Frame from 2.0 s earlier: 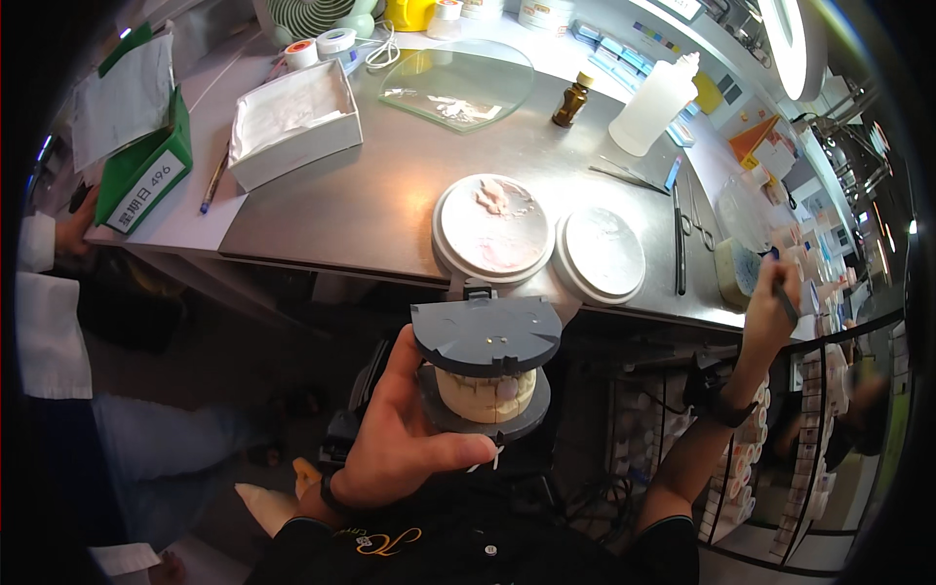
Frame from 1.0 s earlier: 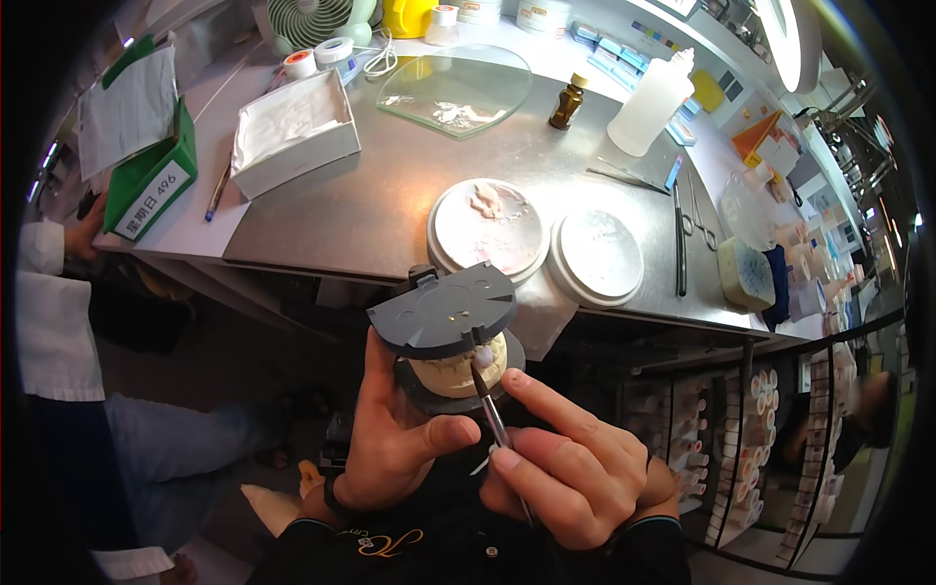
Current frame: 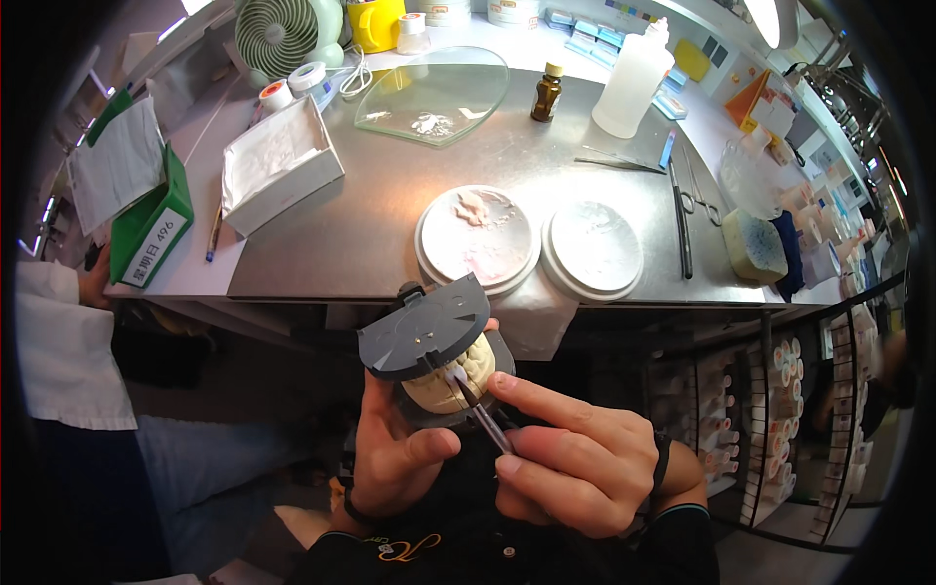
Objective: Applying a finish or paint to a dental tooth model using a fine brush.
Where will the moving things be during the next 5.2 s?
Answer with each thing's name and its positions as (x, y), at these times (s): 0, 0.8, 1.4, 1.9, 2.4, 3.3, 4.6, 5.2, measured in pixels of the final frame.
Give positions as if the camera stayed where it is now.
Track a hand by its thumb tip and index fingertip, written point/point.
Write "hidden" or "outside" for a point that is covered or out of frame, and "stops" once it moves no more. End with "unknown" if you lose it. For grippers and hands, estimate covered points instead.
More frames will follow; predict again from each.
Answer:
gray articulator with lower dental model: (434, 355) (430, 361) (428, 361) (436, 352) (442, 331) (502, 346) (471, 378) (521, 425)
fine black-handled brush: (500, 439) (552, 464) (595, 457) (605, 355) (636, 337) (645, 352) (652, 353) (629, 310)
white paper tissue: (535, 322) (535, 322) (535, 322) (535, 342) (542, 360) (555, 406) (464, 339) (464, 339)
left hand: (458, 442)/(426, 302) (462, 451)/(441, 309) (458, 451)/(441, 311) (488, 437)/(392, 343) (494, 406)/(398, 315) (491, 399)/(505, 356) (504, 479)/(437, 315) (490, 568)/(523, 373)
right hand: (490, 482)/(514, 456) (512, 455)/(533, 439) (530, 457)/(546, 440) (550, 350)/(538, 352) (563, 361)/(535, 379) (576, 373)/(539, 401) (609, 424)/(615, 361) (569, 276)/(590, 223)

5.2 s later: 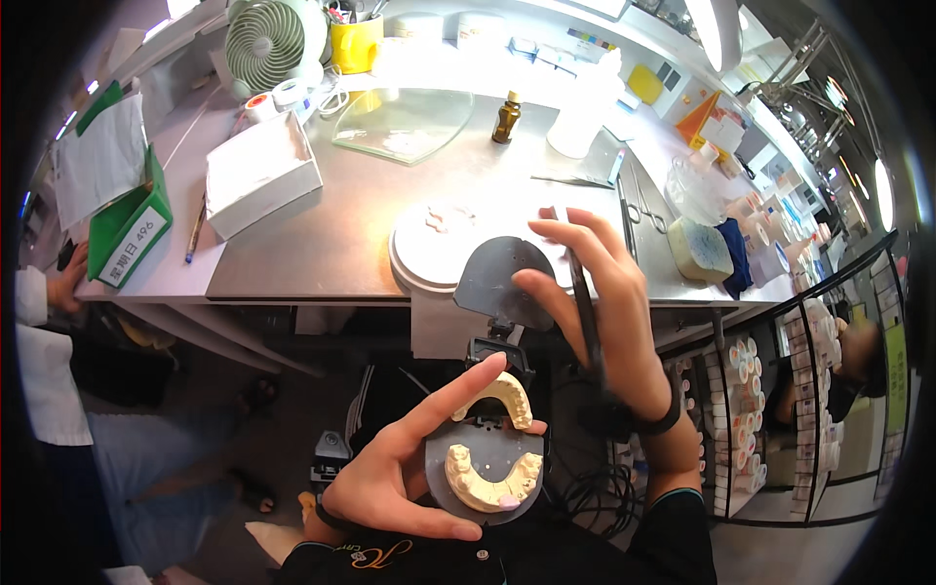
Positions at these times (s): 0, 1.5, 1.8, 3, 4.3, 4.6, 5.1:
gray articulator with lower dental model: (493, 402) (516, 413) (523, 412) (486, 376) (426, 348) (405, 343) (423, 358)
fine black-handled brush: (582, 300) (636, 275) (640, 274) (576, 349) (595, 259) (565, 258) (602, 263)
upper plaster dental cast: (500, 392) (562, 281) (566, 286) (501, 342) (424, 341) (401, 343) (421, 363)
left hand: (476, 545)/(491, 358) (502, 550)/(517, 372) (505, 551)/(522, 375) (488, 446)/(484, 355) (417, 409)/(420, 311) (405, 412)/(397, 305) (411, 420)/(421, 321)
right hand: (529, 273)/(546, 226) (567, 270)/(572, 267) (567, 271)/(575, 270) (514, 379)/(517, 318) (544, 293)/(579, 206) (517, 275)/(578, 218) (556, 302)/(547, 209)

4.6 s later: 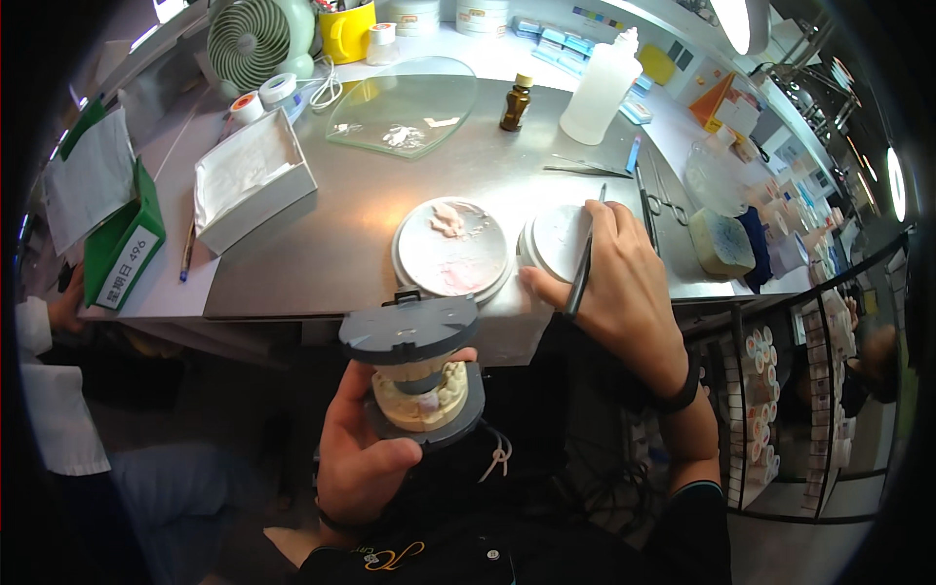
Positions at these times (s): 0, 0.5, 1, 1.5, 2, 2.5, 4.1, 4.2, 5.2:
gray articulator with lower dental model: (417, 369) (438, 383) (445, 372) (459, 373) (465, 362) (411, 379) (432, 378) stops
fine black-handled brush: (586, 259) (628, 267) (701, 290) (554, 448) (612, 452) (764, 247) (529, 478) stops
upper plaster dental cast: (412, 369) (435, 389) (446, 389) (461, 393) (469, 385) hidden (433, 387) stops
left hand: (421, 451)/(406, 320) (427, 459)/(434, 337) (461, 445)/(425, 328) (477, 449)/(444, 330) (485, 439)/(445, 327) (426, 444)/(397, 332) (470, 461)/(409, 337) (470, 461)/(409, 337) (455, 466)/(406, 331)
right hand: (536, 278)/(600, 214) (578, 309)/(568, 207) (730, 287)/(707, 291) (536, 463)/(560, 442) (593, 467)/(640, 450) (747, 215)/(754, 223) (502, 474)/(525, 461) stops

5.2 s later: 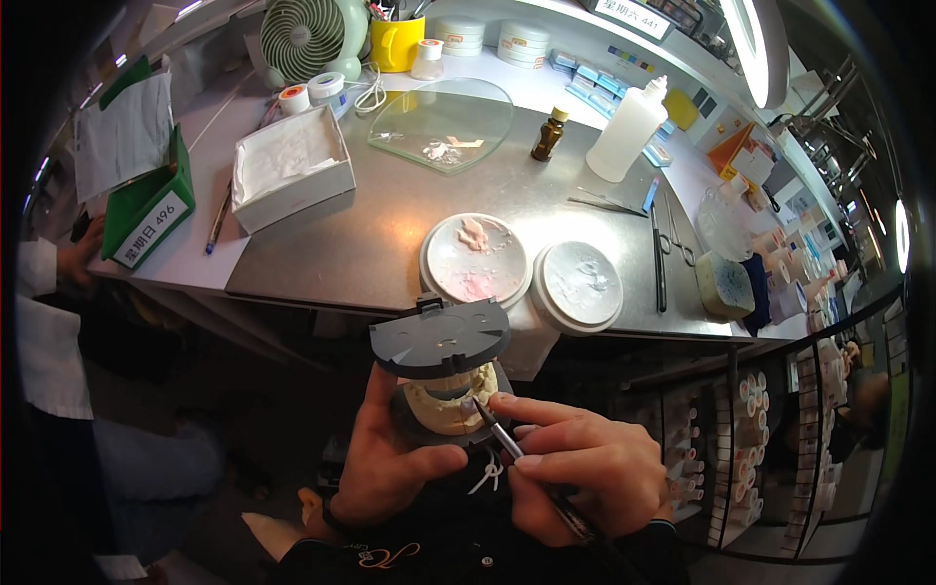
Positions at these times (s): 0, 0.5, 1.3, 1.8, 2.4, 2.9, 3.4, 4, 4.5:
gray articulator with lower dental model: (443, 371) (440, 372) (435, 366) (432, 365) (431, 363) hidden hidden (430, 358) (428, 356)
fine black-handled brush: (532, 471) (528, 467) (522, 462) (518, 462) (517, 459) (514, 462) (518, 459) (525, 460) (508, 457)
upper plaster dental cast: (445, 380) (441, 382) (436, 378) (432, 373) (431, 370) hidden hidden (432, 366) (429, 366)
left hand: (463, 456)/(425, 330) (460, 455)/(425, 333) (453, 450)/(418, 328) stops

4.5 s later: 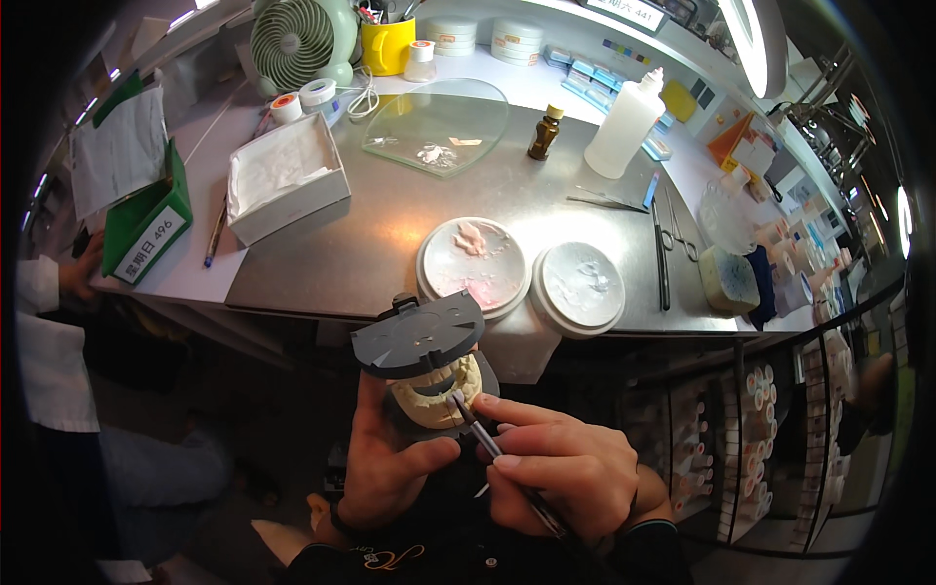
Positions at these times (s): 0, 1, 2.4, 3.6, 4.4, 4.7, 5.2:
gray articulator with lower dental model: (426, 366) (481, 367) (422, 362) (453, 405) (489, 404) (486, 391) (479, 380)
fine black-handled brush: (507, 467) (640, 368) (656, 365) (632, 366) (649, 328) (644, 337) (633, 365)
white paper tissue: (518, 347) (547, 405) (524, 345) stops
left hand: (453, 445)/(407, 332) (492, 425)/(485, 384) (458, 468)/(396, 305) (455, 505)/(491, 343) (483, 500)/(491, 375) (494, 491)/(492, 368) (496, 476)/(485, 340)
right hand: (480, 462)/(502, 448) (570, 386)/(551, 426) (625, 351)/(640, 335) (606, 362)/(621, 335) (645, 321)/(638, 314) (638, 330)/(630, 324) (608, 365)/(618, 346)

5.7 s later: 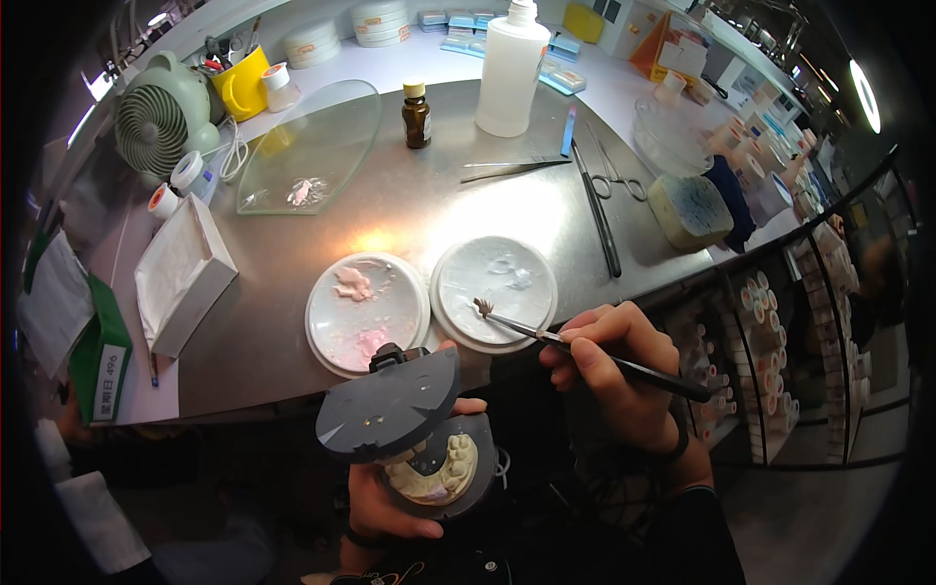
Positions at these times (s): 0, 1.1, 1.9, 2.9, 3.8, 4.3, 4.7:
gray articulator with lower dental model: (409, 434) (367, 450) (353, 452) (348, 451) (347, 448) (347, 446) (326, 449)
fine black-handled brush: (597, 354) (743, 166) (616, 313) (510, 480) (454, 536) (451, 532) (726, 233)
upper plaster dental cast: (409, 453) (357, 443) (341, 438) (322, 420) (321, 419) (321, 419) (289, 414)
left hand: (458, 538)/(435, 404) (410, 566)/(355, 374) (387, 552)/(308, 380) (384, 551)/(310, 378) unknown
right hand: (579, 342)/(574, 344) (722, 148)/(716, 152) (585, 301)/(577, 303) (539, 527)/(507, 475) (443, 555)/(447, 527) (441, 550)/(446, 531) (705, 185)/(711, 198)

